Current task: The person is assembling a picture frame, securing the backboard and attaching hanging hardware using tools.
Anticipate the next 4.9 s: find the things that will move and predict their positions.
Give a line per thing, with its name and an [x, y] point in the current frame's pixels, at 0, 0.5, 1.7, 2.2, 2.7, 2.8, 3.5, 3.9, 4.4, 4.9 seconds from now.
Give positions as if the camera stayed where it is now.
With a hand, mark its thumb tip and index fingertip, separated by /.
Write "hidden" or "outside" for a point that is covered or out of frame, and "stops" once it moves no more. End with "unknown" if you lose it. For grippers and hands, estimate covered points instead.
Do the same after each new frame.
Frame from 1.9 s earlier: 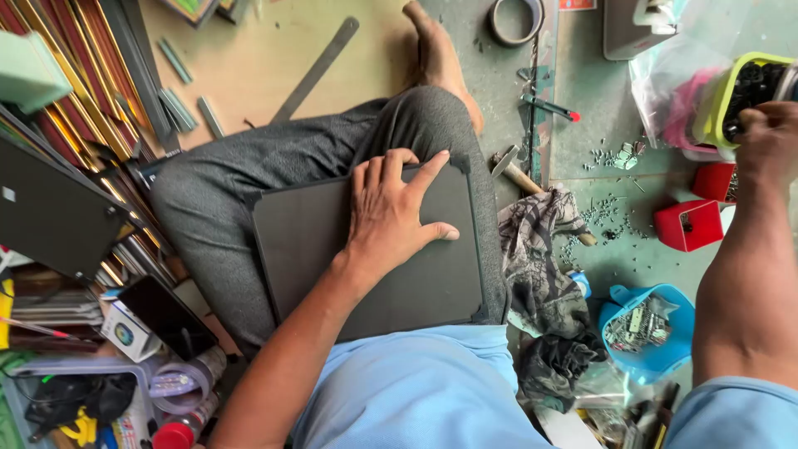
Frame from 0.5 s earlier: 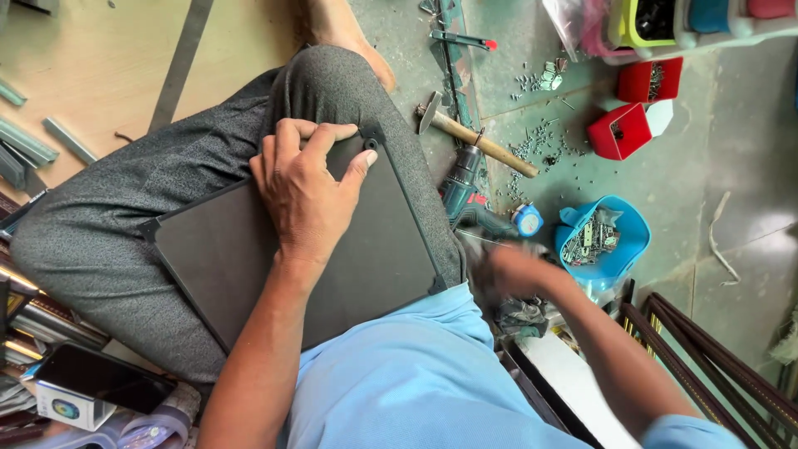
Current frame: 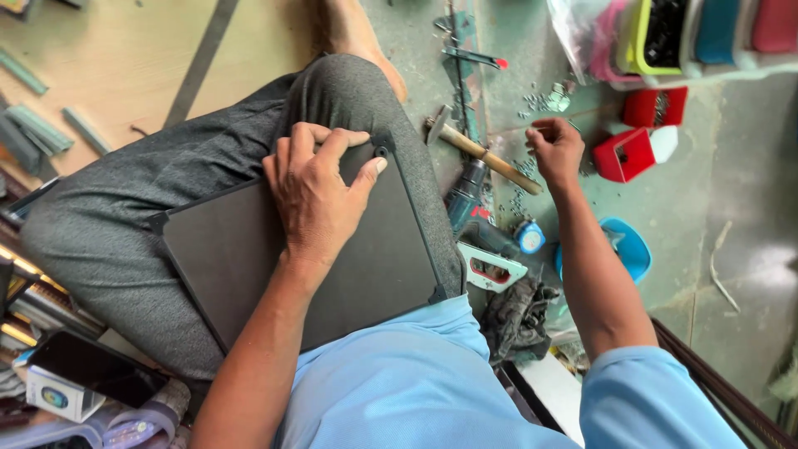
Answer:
black picture frame with backboard: [305, 243] [297, 258] [284, 263] [283, 260] [293, 253] [296, 252] stops
wooden-handled hammer: [481, 153] [481, 153] [481, 153] [481, 153] [481, 153] [481, 153] [457, 161] [464, 159] [472, 157] [460, 106]
left hand: [381, 167]/[363, 139] [376, 169]/[355, 140] [357, 170]/[338, 149] [360, 193]/[341, 167] [377, 201]/[358, 157] [381, 201]/[358, 156] [381, 201]/[358, 154] [378, 199]/[357, 156] [371, 199]/[359, 161] [380, 199]/[364, 157]
right hand: [529, 131]/[534, 125] [517, 110]/[519, 112] [373, 166]/[359, 153] [376, 167]/[357, 153] [503, 150]/[499, 123] [502, 178]/[502, 146] [499, 189]/[497, 158] [558, 207]/[554, 190] [519, 202]/[503, 168] [483, 138]/[485, 112]

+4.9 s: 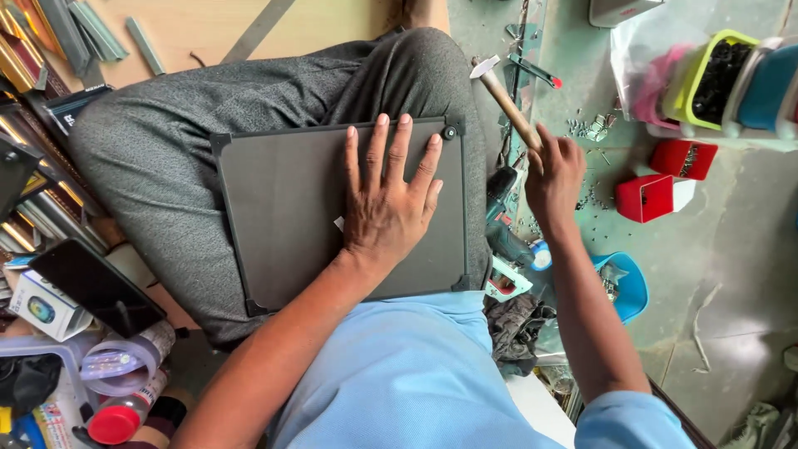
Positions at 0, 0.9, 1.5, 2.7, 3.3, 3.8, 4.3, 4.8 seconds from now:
cordless drill: [499, 210] [494, 213] [536, 191] [472, 154] [467, 167] [483, 164] [500, 164] [506, 227]
left hand: [437, 183]/[437, 137] [445, 202]/[432, 142] [446, 198]/[429, 138] [448, 198]/[426, 135] [450, 200]/[428, 137] [451, 198]/[430, 136] [452, 192]/[435, 133] [467, 162]/[448, 93]
right hand: [529, 151]/[539, 127] [519, 246]/[522, 212] [569, 238]/[569, 212] [559, 197]/[555, 146] [563, 206]/[562, 142] [574, 207]/[566, 144] [568, 200]/[566, 146] [520, 240]/[528, 222]

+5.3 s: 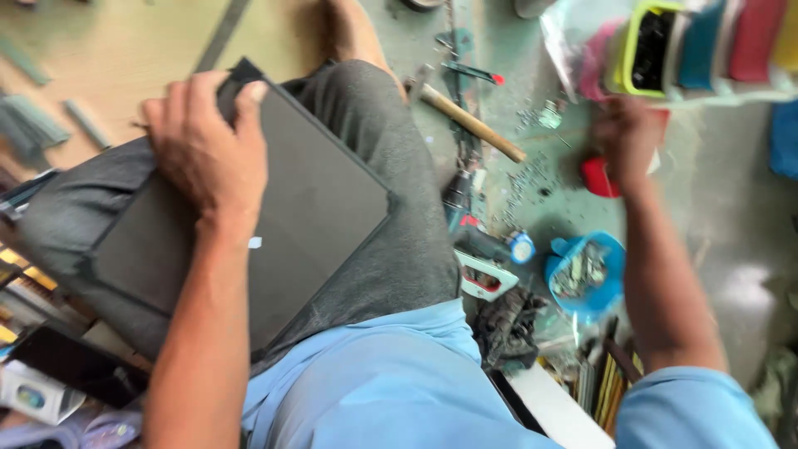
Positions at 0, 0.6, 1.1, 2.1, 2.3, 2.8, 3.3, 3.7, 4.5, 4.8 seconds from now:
black picture frame with backboard: [249, 218] [261, 217] [238, 224] [259, 197] [256, 196] [254, 201] [245, 212] stops
round black rubber bumper: hidden hidden hidden [387, 166] [385, 166] [381, 169] [376, 177] stops
small silver screw: hidden hidden hidden hidden hidden hidden [401, 178] [379, 170] [377, 176] [373, 175]
left hand: [257, 93]/[225, 83] [240, 76]/[211, 80] [280, 146]/[244, 112] [391, 175]/[384, 160] [390, 181]/[383, 158] [379, 177]/[373, 166] [372, 184]/[367, 173] stops
right hand: [613, 120]/[608, 108] [630, 67]/[625, 62] [615, 65]/[607, 64] [526, 115]/[525, 118] [517, 126]/[520, 125] [515, 121]/[517, 123] [418, 163]/[419, 165] [387, 173]/[391, 172] [390, 185]/[391, 173] [383, 177]/[388, 170]

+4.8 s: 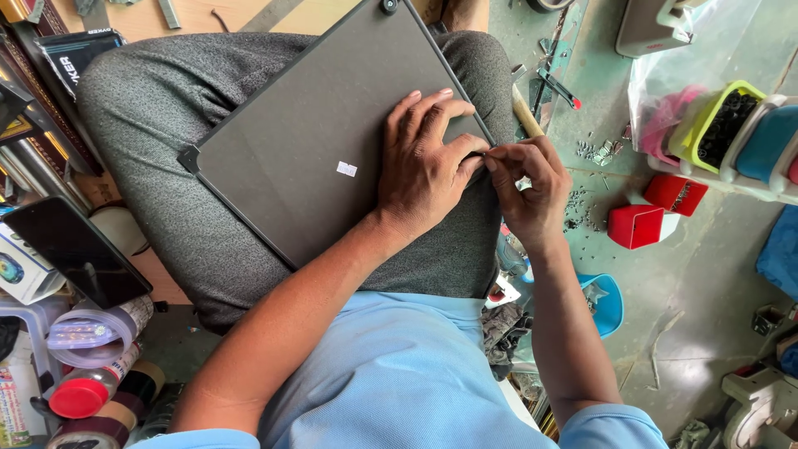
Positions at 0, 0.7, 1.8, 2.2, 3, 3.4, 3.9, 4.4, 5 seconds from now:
cordless drill: [510, 247] [510, 247] [505, 247] [509, 237] [621, 226] [606, 203] [560, 200] [546, 195] [540, 194]
right hand: [487, 158]/[495, 154] [488, 155]/[498, 154] [496, 281]/[510, 224] [491, 242]/[512, 216] [589, 250]/[593, 229] [587, 233]/[590, 211] [581, 239]/[589, 190] stops

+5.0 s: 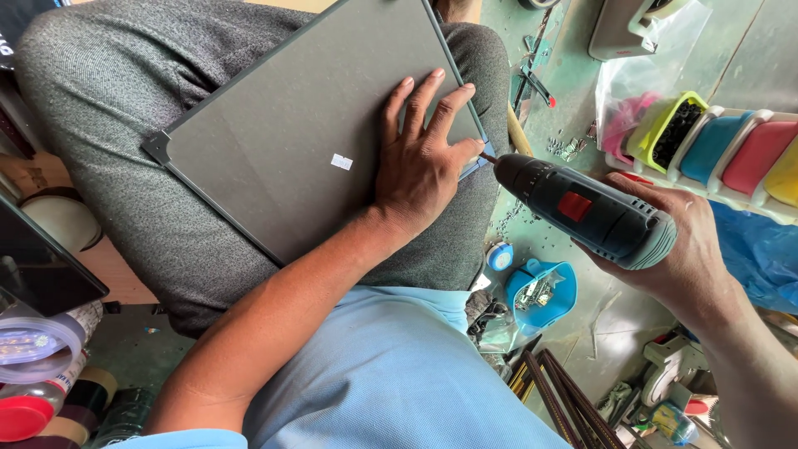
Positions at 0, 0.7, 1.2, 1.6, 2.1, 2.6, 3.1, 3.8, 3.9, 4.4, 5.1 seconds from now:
black picture frame with backboard: [328, 131] [346, 128] [394, 129] [433, 151] [478, 176] [597, 173] [597, 173] [597, 173] [597, 173] [613, 170] [584, 153]
cordless drill: [582, 210] [600, 233] [526, 275] [548, 243] stops
blue and white tape measure: [500, 256] [500, 256] [500, 256] [500, 256] [494, 254] [520, 248] [495, 273] [501, 257] [499, 258] [504, 265] [491, 261]
left hand: [473, 146]/[471, 152] [481, 155]/[492, 140] [496, 169]/[528, 82] unknown
right hand: [580, 239]/[587, 198] [548, 254]/[551, 230] [482, 269]/[488, 251] [481, 278]/[478, 255] [487, 261]/[511, 237] [541, 248]/[542, 229] [486, 288]/[520, 261] [497, 248]/[519, 243] [500, 246]/[521, 242] [555, 236]/[541, 226] [552, 183]/[557, 186]

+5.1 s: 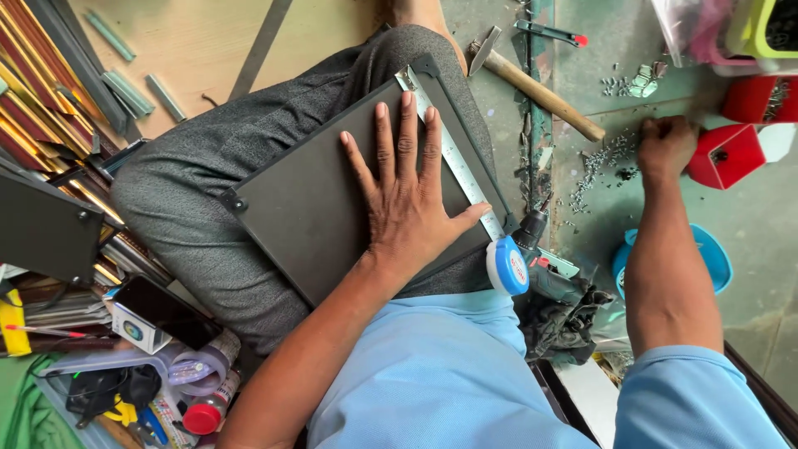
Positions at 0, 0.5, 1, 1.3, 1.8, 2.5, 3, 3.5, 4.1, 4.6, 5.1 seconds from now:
black picture frame with backboard: [372, 200] [352, 217] [325, 228] [326, 226] [328, 232] [312, 220] [315, 214] [313, 213] [312, 219] [314, 231] [317, 227]
blue and white tape measure: [507, 266] [505, 269] [499, 274] [487, 278] [498, 270] [494, 275] [488, 278] [487, 277] [484, 278] [489, 277] [496, 270]
right hand: [652, 125]/[661, 126] [551, 145]/[551, 145] [507, 181]/[503, 164] [501, 246]/[493, 240] [509, 233]/[507, 226] [472, 168]/[476, 165] [465, 174]/[469, 170] [472, 169]/[478, 167] [465, 171]/[470, 169] [465, 173]/[470, 172] [489, 254]/[495, 251]

